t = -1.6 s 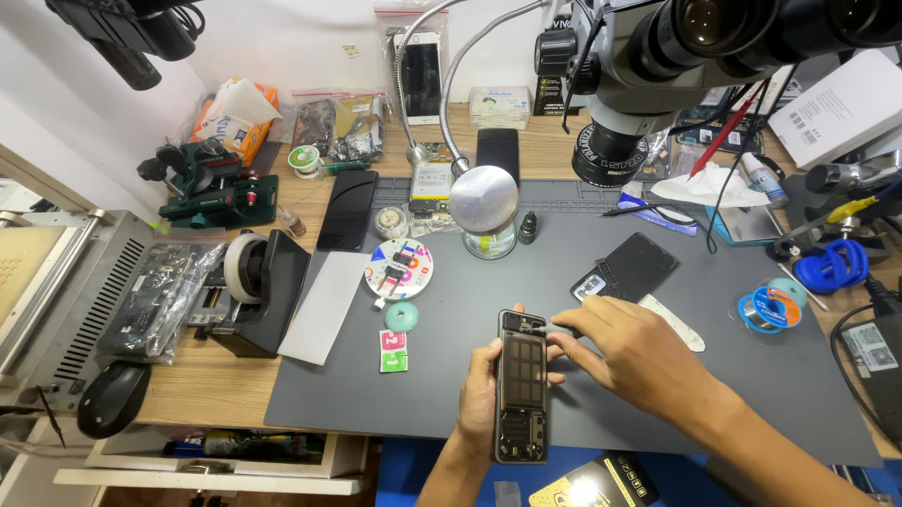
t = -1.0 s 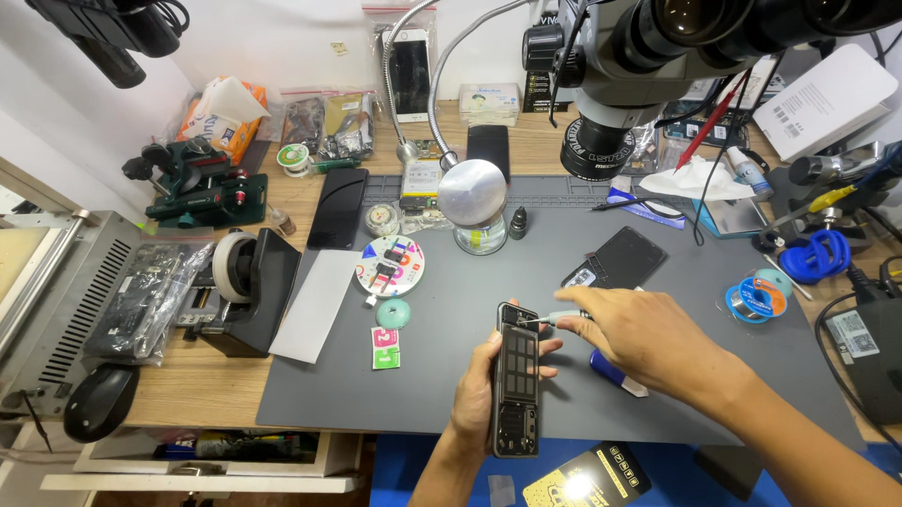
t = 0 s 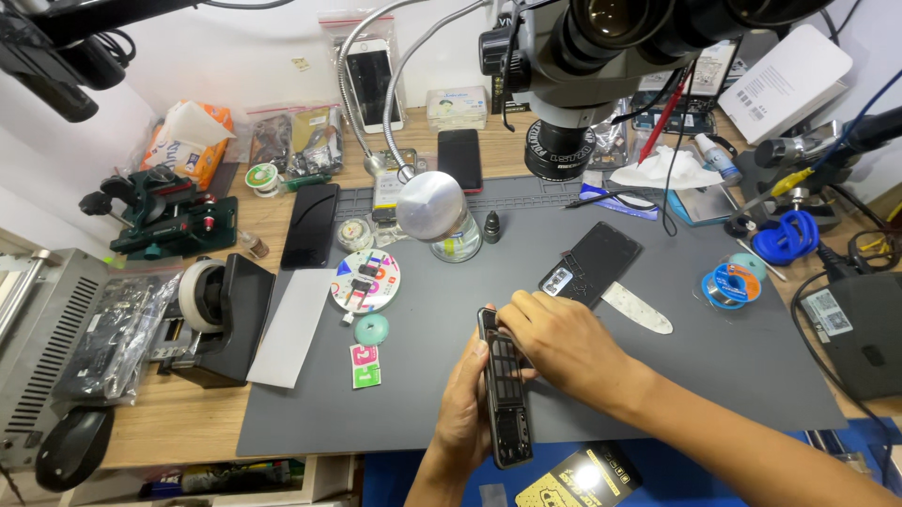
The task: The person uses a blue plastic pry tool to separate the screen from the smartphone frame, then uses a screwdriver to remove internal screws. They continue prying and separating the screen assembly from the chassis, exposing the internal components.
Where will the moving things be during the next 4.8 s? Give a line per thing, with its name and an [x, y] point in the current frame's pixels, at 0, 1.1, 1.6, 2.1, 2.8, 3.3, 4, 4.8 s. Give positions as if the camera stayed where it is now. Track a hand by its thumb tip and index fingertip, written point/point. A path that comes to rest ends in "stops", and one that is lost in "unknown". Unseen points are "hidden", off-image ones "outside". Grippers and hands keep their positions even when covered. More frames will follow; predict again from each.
opened black smartphone: [505, 389] [507, 393] [493, 388] [498, 377] [508, 333] [516, 338] [515, 347] [469, 337]
grey precision screwdriver: hidden [529, 336] [594, 284] [630, 296] [687, 315] stops
blue pry tool with metal tip: [595, 369] [595, 369] [595, 369] [595, 369] [595, 369] [595, 369] [601, 351] [607, 335]
left hand: [485, 350]/[496, 317] [493, 351]/[512, 319] [472, 350]/[493, 317] [471, 353]/[454, 310] [532, 348]/[511, 310] [546, 355]/[530, 323] [556, 367]/[535, 320] [508, 351]/[479, 312]
right hand: [513, 333]/[520, 342] [515, 334]/[527, 338] [585, 298]/[578, 297] [636, 334]/[632, 312] [546, 352]/[541, 337] [565, 348]/[552, 342] [581, 372]/[562, 359] [593, 351]/[609, 335]

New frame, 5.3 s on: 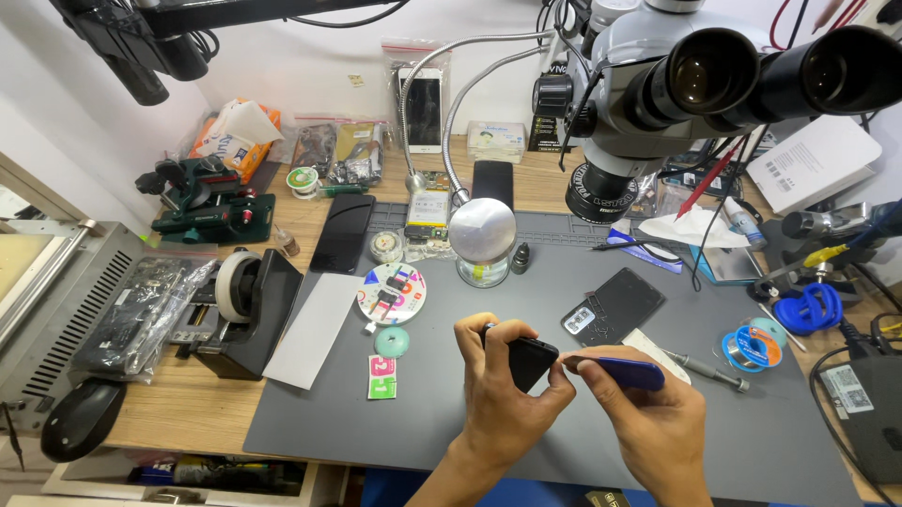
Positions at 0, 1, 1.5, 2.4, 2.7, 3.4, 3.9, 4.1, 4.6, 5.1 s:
opened black smartphone: [523, 358] [527, 366] [529, 368] [532, 376] [535, 377] [534, 377] [539, 380] [554, 380] [522, 380] [522, 386]
blue pry tool with metal tip: [617, 372] [618, 392] [601, 410] [600, 425] [625, 399] [602, 419] [628, 391] [657, 401] [650, 407] [638, 406]
left hand: [558, 374]/[530, 342] [565, 377]/[541, 353] [566, 377]/[545, 356] [572, 389]/[546, 347] [577, 387]/[545, 349] [599, 403]/[557, 344] [598, 399]/[566, 345] [614, 401]/[563, 345] [593, 407]/[567, 388] [589, 412]/[566, 396]
right hand: [587, 374]/[582, 370] [583, 383]/[586, 376] [582, 388]/[581, 379] [592, 415]/[580, 390] [591, 396]/[586, 385] [584, 404]/[582, 389] [592, 383]/[591, 382] [608, 390]/[614, 387] [612, 411]/[605, 403] [605, 413]/[601, 406]

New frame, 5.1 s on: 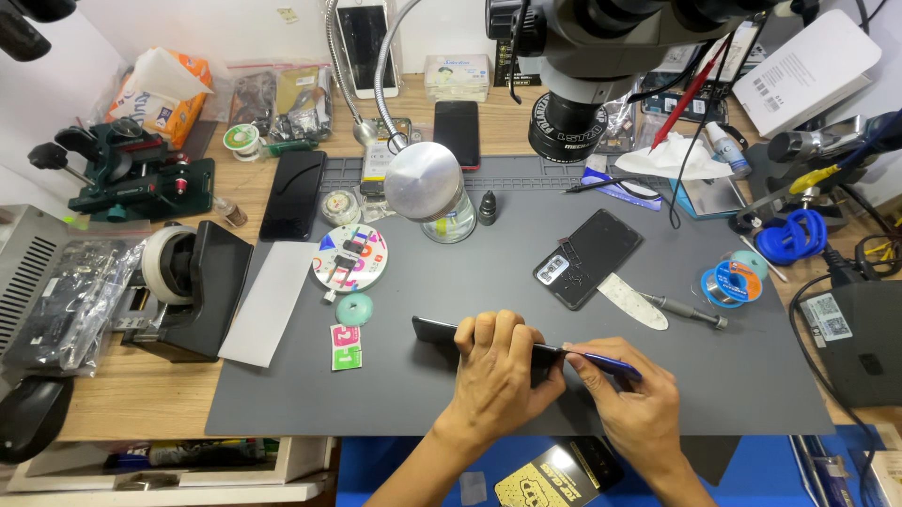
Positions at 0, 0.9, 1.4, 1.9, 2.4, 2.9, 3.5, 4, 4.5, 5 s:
blue pry tool with metal tip: [603, 363] [586, 369] [579, 373] [578, 367] [551, 382] [562, 371] [541, 363] [545, 362] [523, 375] [531, 370]
left hand: [559, 367]/[534, 354] [556, 368]/[532, 349] [554, 364]/[532, 350] [554, 366]/[532, 351] [556, 367]/[532, 351] [514, 360]/[459, 318] [490, 352]/[475, 332] [488, 353]/[412, 314] [485, 353]/[421, 316] [486, 359]/[426, 326]
right hand: [574, 368]/[570, 360] [571, 370]/[561, 363] [571, 368]/[556, 365] [563, 368]/[554, 368] [559, 376]/[542, 362] [555, 367]/[542, 363] [530, 361]/[522, 353] [529, 359]/[524, 354] [522, 361]/[509, 352] [516, 371]/[508, 357]

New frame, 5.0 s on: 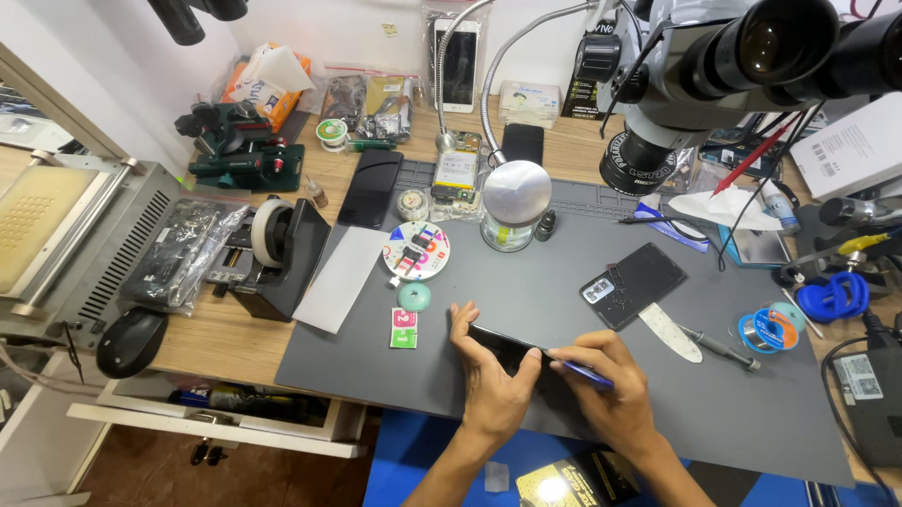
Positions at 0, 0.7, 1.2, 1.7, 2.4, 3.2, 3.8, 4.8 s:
opened black smartphone: [521, 353] [558, 347] [545, 323] [551, 325] [547, 325] [513, 323] [527, 320] [527, 319]
blue pry tool with metal tip: [582, 372] [633, 365] [669, 361] stops
left hand: [533, 360]/[482, 322] [566, 360]/[514, 305] [571, 340]/[536, 270] [581, 350]/[544, 280] [575, 343]/[532, 285] [528, 349]/[474, 270] [536, 340]/[480, 279] [533, 334]/[489, 269]
right hand: [561, 374]/[556, 359] [653, 371]/[638, 351] [588, 364]/[576, 357] [575, 345]/[579, 279] [552, 305]/[570, 227] [543, 383]/[541, 332] [539, 377]/[558, 314] [550, 368]/[572, 314]

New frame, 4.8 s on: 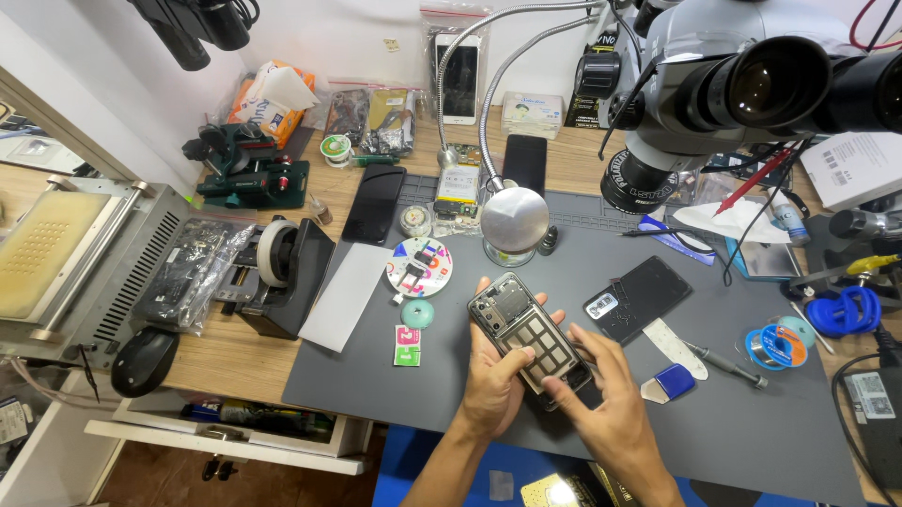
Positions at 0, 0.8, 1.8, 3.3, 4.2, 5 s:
opened black smartphone: [528, 339] [542, 344] [554, 357] [541, 362] [537, 345] [545, 342]
left hand: [534, 355]/[490, 290] [554, 343]/[517, 282] [492, 337]/[500, 297] [484, 345]/[497, 307] [514, 341]/[506, 290] [532, 354]/[515, 301]
right hand: [552, 389]/[574, 334] [575, 396]/[570, 360] [567, 404]/[570, 360] [554, 418]/[573, 356] [553, 406]/[560, 361] [603, 363]/[559, 362]

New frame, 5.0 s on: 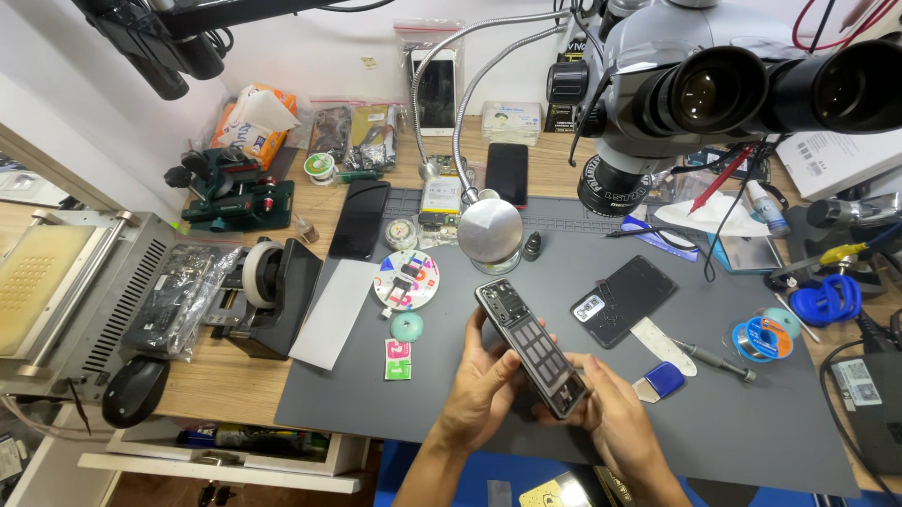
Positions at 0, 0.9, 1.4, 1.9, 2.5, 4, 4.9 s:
opened black smartphone: [531, 348] [529, 354] [516, 346] [519, 343] [523, 349] [506, 350] [528, 342]
left hand: [517, 362]/[500, 309] [548, 373]/[477, 302] [567, 382]/[488, 311] [564, 381]/[496, 314] [542, 372]/[470, 300] [442, 320]/[522, 326] [559, 379]/[517, 299]
right hand: [591, 366]/[549, 367] [576, 362]/[563, 351] [536, 339]/[521, 318] [539, 340]/[520, 315] [573, 355]/[567, 319] [508, 412]/[552, 347] [567, 371]/[555, 353]

